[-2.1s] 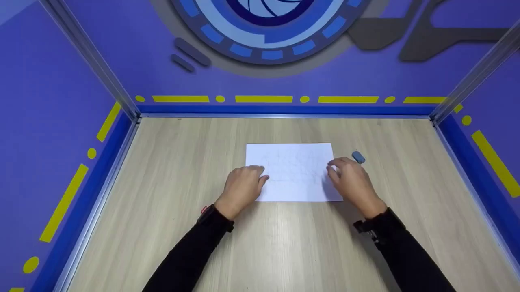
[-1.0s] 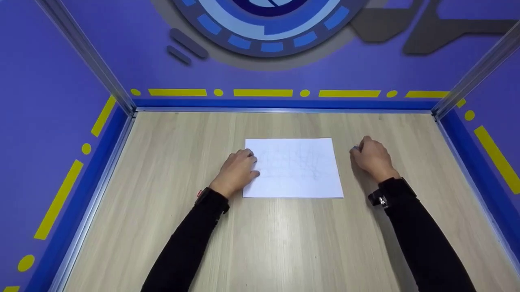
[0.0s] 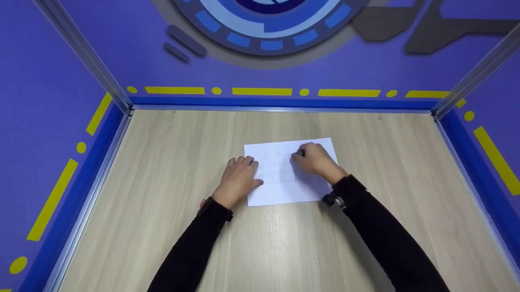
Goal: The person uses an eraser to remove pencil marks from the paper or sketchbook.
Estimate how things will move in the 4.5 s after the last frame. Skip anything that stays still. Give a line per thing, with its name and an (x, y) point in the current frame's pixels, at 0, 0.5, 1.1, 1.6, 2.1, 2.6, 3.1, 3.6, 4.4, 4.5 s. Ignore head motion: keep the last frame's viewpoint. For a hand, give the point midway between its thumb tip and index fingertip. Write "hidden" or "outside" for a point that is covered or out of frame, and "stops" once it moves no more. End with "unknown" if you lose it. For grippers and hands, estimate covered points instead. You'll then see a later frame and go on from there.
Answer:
blue-grey eraser: (299, 153) (264, 151) (290, 149) (319, 148) (280, 148) (268, 150) (323, 146) (288, 146) (292, 145) (304, 145)
right hand: (299, 162) (267, 160) (292, 158) (323, 157) (283, 157) (272, 157) (325, 154) (289, 153) (293, 152) (304, 152)

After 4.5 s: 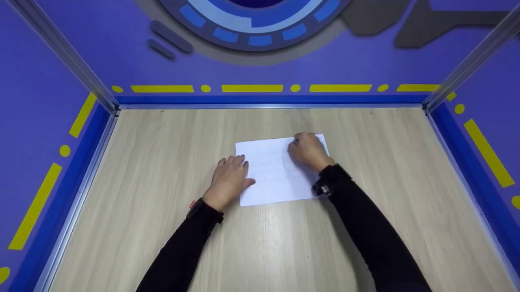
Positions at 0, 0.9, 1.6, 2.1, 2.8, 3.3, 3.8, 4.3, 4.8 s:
blue-grey eraser: (296, 142) (275, 143) (270, 144) (317, 141) (281, 141) (261, 144) (305, 141) (315, 138) (260, 145)
right hand: (297, 150) (276, 149) (272, 150) (318, 149) (282, 148) (265, 151) (306, 147) (317, 146) (264, 150)

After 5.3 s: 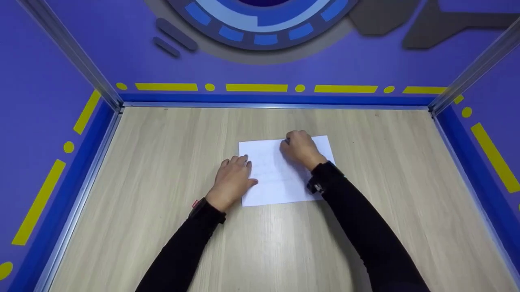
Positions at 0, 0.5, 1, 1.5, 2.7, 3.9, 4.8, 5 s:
blue-grey eraser: (288, 141) (324, 140) (285, 141) (266, 143) (307, 137) (319, 137) (256, 150) (268, 150)
right hand: (291, 148) (326, 146) (286, 148) (270, 151) (309, 145) (321, 146) (260, 157) (271, 156)

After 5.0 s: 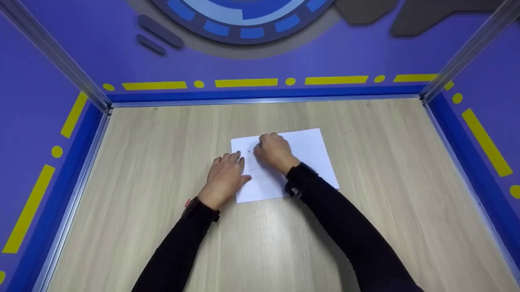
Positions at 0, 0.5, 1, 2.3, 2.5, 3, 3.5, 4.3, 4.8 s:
blue-grey eraser: (260, 145) (315, 140) (296, 141) (322, 140) (321, 141) (277, 141) (254, 147) (319, 140) (276, 145)
right hand: (264, 151) (318, 148) (298, 148) (324, 149) (325, 148) (278, 151) (261, 153) (324, 148) (279, 153)

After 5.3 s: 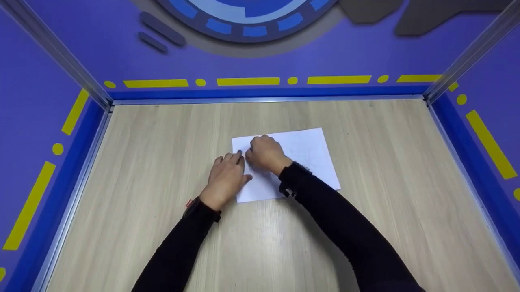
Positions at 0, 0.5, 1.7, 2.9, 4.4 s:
blue-grey eraser: (250, 149) (305, 143) (247, 152) (323, 143) (247, 150)
right hand: (256, 156) (308, 151) (251, 158) (327, 151) (251, 159)

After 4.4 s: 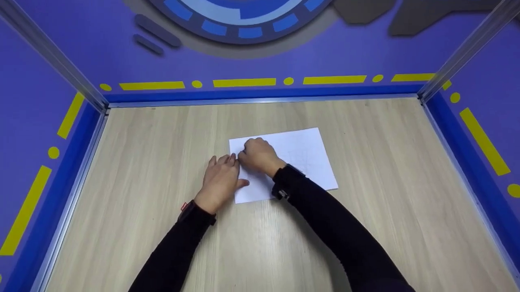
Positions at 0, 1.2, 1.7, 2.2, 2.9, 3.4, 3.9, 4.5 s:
blue-grey eraser: (245, 151) (317, 143) (256, 154) (258, 154) (321, 145) (315, 148) (257, 151) (265, 151)
right hand: (248, 159) (319, 151) (259, 163) (261, 162) (321, 153) (317, 155) (259, 159) (267, 157)

